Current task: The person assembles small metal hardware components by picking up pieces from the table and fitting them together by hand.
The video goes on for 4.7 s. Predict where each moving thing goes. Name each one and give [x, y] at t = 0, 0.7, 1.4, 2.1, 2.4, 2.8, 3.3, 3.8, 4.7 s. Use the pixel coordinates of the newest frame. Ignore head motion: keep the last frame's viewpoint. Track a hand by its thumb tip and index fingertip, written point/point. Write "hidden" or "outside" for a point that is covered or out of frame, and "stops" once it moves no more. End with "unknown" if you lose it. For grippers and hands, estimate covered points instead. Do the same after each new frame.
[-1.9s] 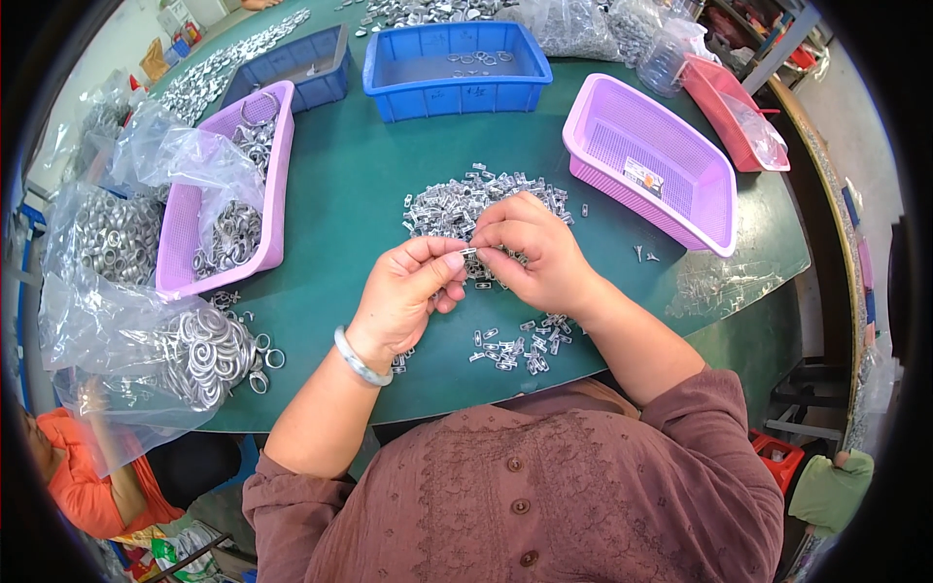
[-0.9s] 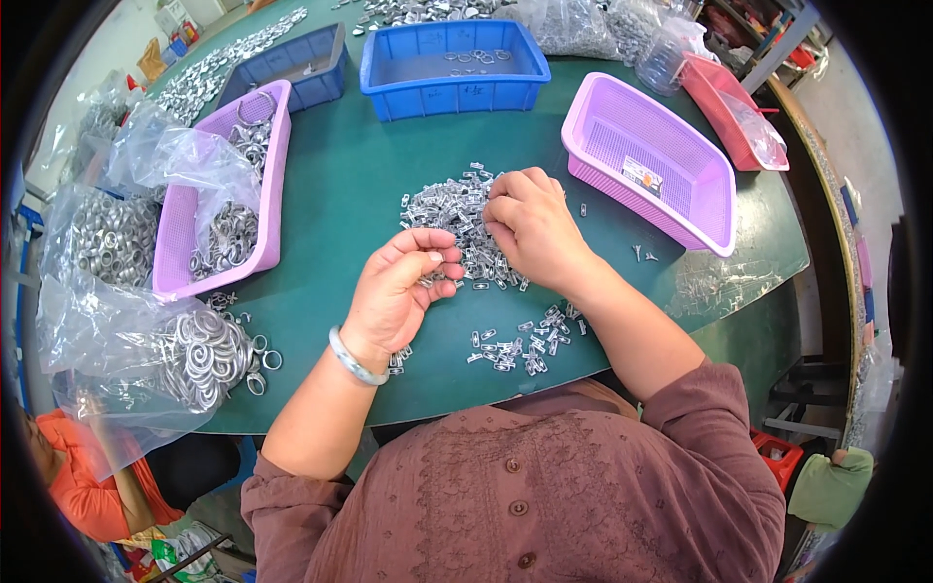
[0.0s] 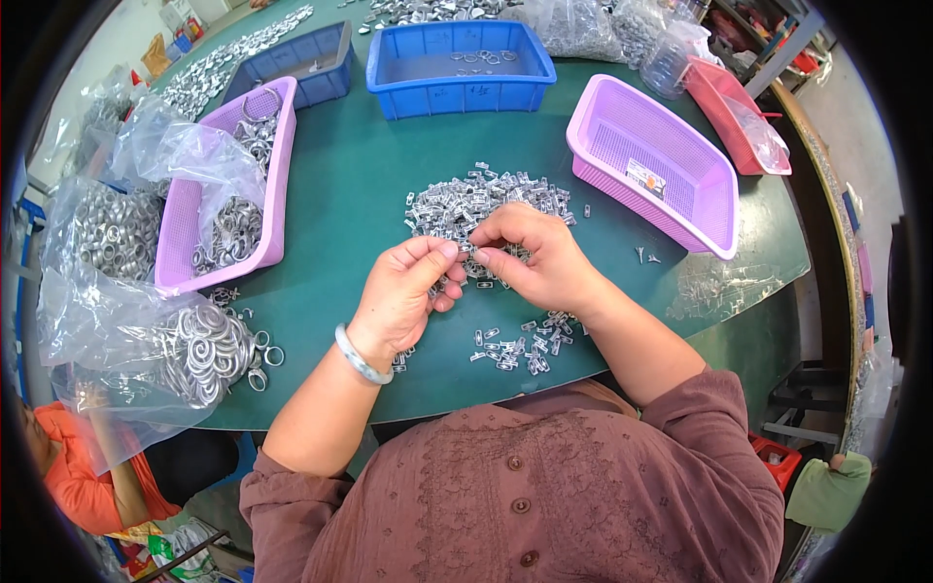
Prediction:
handful of small metal parts: [437, 289] [439, 291] [439, 290] [411, 268] [418, 269] [422, 278] [430, 289] stops
small metal clip: hidden hidden hidden hidden hidden [465, 217] [463, 250] [464, 251] hidden
left hand: [450, 244]/[458, 254] [448, 246]/[460, 258] [451, 248]/[460, 256] [417, 233]/[430, 224] [427, 233]/[438, 228] [435, 238]/[448, 236] [449, 245]/[452, 254] [449, 246]/[451, 250] [444, 248]/[445, 243]
right hand: [485, 256]/[483, 241] [483, 253]/[484, 249] [486, 251]/[487, 246] [479, 183]/[473, 177] [483, 203]/[475, 199] [472, 213]/[465, 212] [467, 235]/[459, 244] [474, 247]/[470, 253] [503, 222]/[495, 214]

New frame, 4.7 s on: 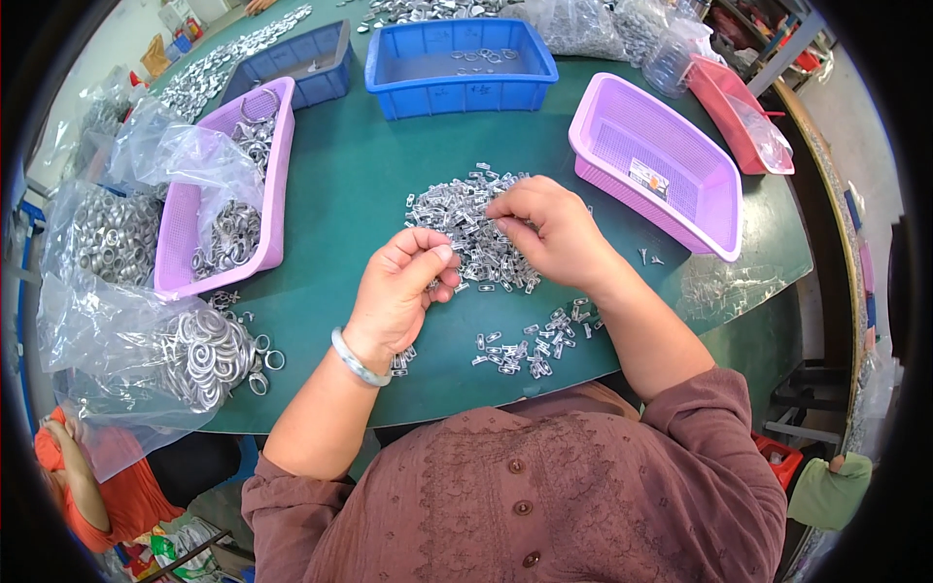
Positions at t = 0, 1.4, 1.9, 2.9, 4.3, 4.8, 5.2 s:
handful of small metal parts: [433, 286] [441, 291] [436, 290] [412, 273] [429, 285] stops
left hand: [444, 249]/[445, 245] [452, 250]/[466, 258] [448, 246]/[462, 262] [417, 228]/[435, 239] [440, 241]/[452, 253] [446, 248]/[455, 249] [440, 245]/[449, 242]
right hand: [504, 223]/[495, 214] [477, 247]/[472, 239] [476, 245]/[474, 239] [476, 221]/[481, 217] [474, 256]/[471, 250] [478, 256]/[474, 245] [491, 238]/[489, 228]

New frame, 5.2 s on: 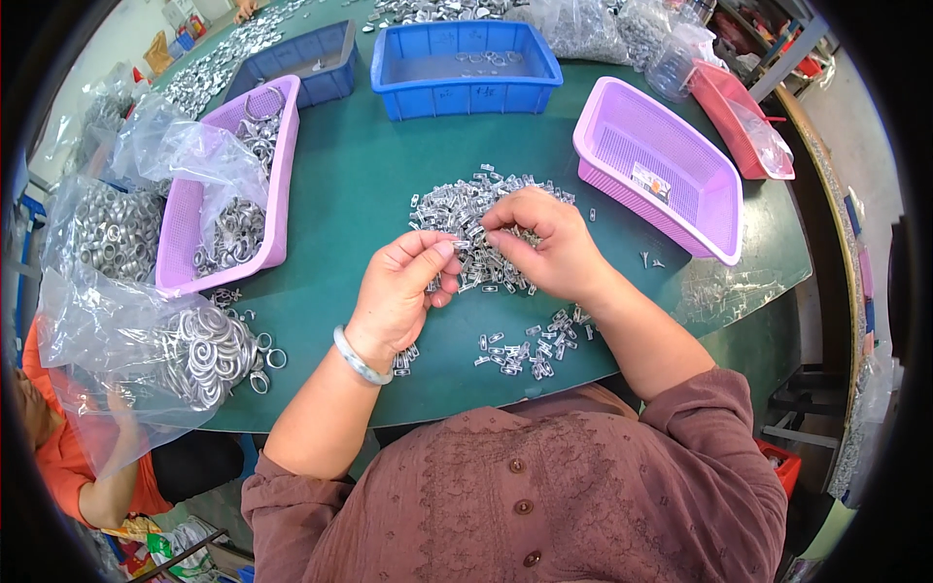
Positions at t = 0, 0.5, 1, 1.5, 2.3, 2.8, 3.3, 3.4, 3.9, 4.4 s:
handful of small metal parts: [433, 284] [422, 266] [436, 291] [438, 294] [436, 287] [418, 267] [429, 283] stops
left hand: [444, 245]/[454, 243] [419, 237]/[435, 230] [450, 249]/[461, 263] [457, 252]/[461, 259] [453, 253]/[454, 245] [416, 238]/[431, 229] [439, 242]/[450, 252] [447, 245]/[455, 257] [453, 248]/[456, 257] [460, 257]/[462, 250]
right hand: [495, 240]/[494, 229] [491, 280]/[483, 273] [494, 258]/[491, 251] [488, 261]/[492, 245] [489, 260]/[493, 248] [480, 267]/[476, 259] [486, 255]/[487, 248] stops

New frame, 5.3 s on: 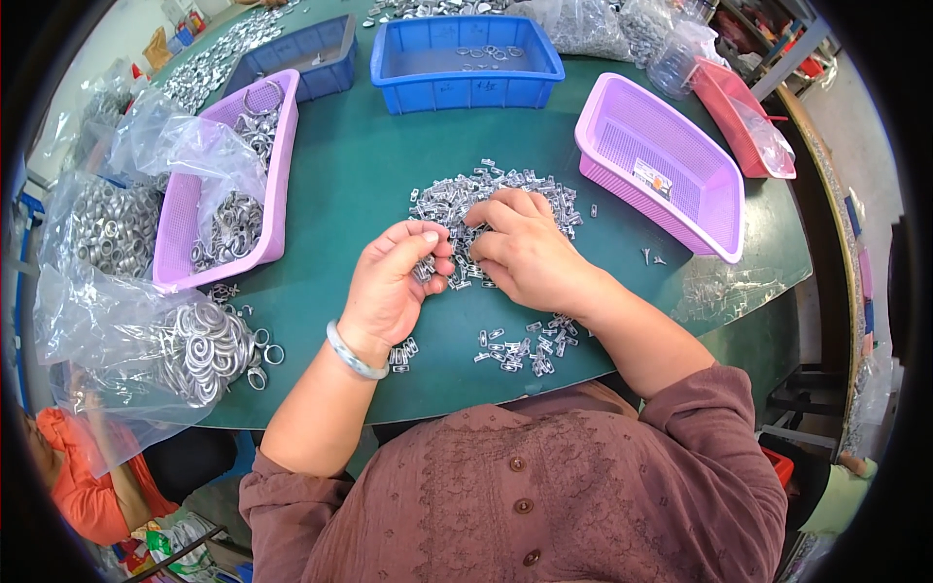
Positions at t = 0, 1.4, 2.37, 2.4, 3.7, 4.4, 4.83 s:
left hand: [428, 234]/[440, 234] [474, 263]/[471, 241] [467, 256]/[468, 254] [468, 256]/[468, 255] [464, 254]/[471, 264] [457, 248]/[465, 247] [453, 241]/[464, 253]
right hand: [490, 262]/[487, 258] [485, 240]/[489, 235] [481, 243]/[477, 238] [481, 245]/[474, 239] [486, 233]/[486, 230] [485, 237]/[478, 231] [482, 241]/[474, 237]

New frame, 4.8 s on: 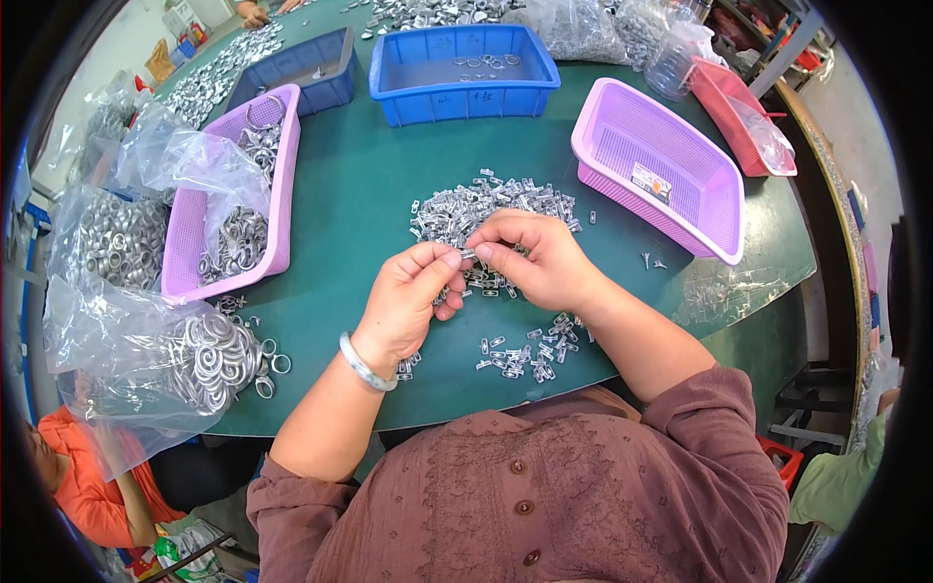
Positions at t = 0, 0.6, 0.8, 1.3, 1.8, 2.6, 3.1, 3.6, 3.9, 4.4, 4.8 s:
handful of small metal parts: hidden hidden hidden hidden [361, 307] [328, 380] [353, 394] [362, 397] [363, 398] [364, 399] [373, 383]
left hand: [454, 252]/[464, 263] [459, 257]/[465, 257] [459, 259]/[464, 254] [409, 238]/[420, 227] [350, 272]/[367, 275] [318, 349]/[332, 338] [351, 364]/[360, 350] [361, 366]/[371, 354] [363, 367]/[373, 354] [364, 366]/[374, 354] [377, 365]/[383, 355]
right hand: [482, 251]/[474, 247] [481, 254]/[477, 249] [482, 255]/[477, 248] [533, 261]/[449, 203] unknown

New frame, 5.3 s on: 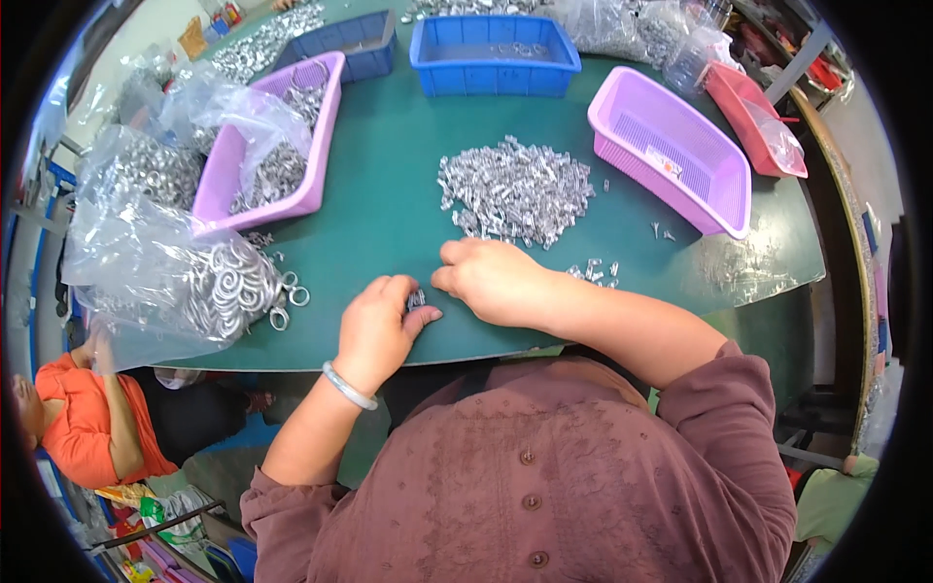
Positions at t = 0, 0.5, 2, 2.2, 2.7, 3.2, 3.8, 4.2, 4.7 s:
clear plastic bag: [248, 117] [248, 117] [249, 121] [231, 87] [240, 65] [335, 53] [390, 97] [385, 107] [368, 107]
handful of small metal parts: [400, 305] [412, 289] [401, 262] [387, 268] [273, 239] [218, 43] [328, 78] [295, 100] [331, 90]
left hand: [434, 313]/[414, 289] [420, 288]/[410, 281] [396, 232]/[414, 232] [387, 235]/[403, 234] [257, 198]/[278, 194] outside [356, 52]/[353, 59] [312, 66]/[314, 74] [347, 64]/[352, 63]
right hand: [456, 290]/[442, 280] [462, 283]/[450, 278] [261, 121]/[275, 103] [255, 71]/[265, 64] [317, 53]/[313, 51] [401, 89]/[394, 80] [442, 108]/[436, 96] [346, 121]/[360, 78] [366, 79]/[367, 84]

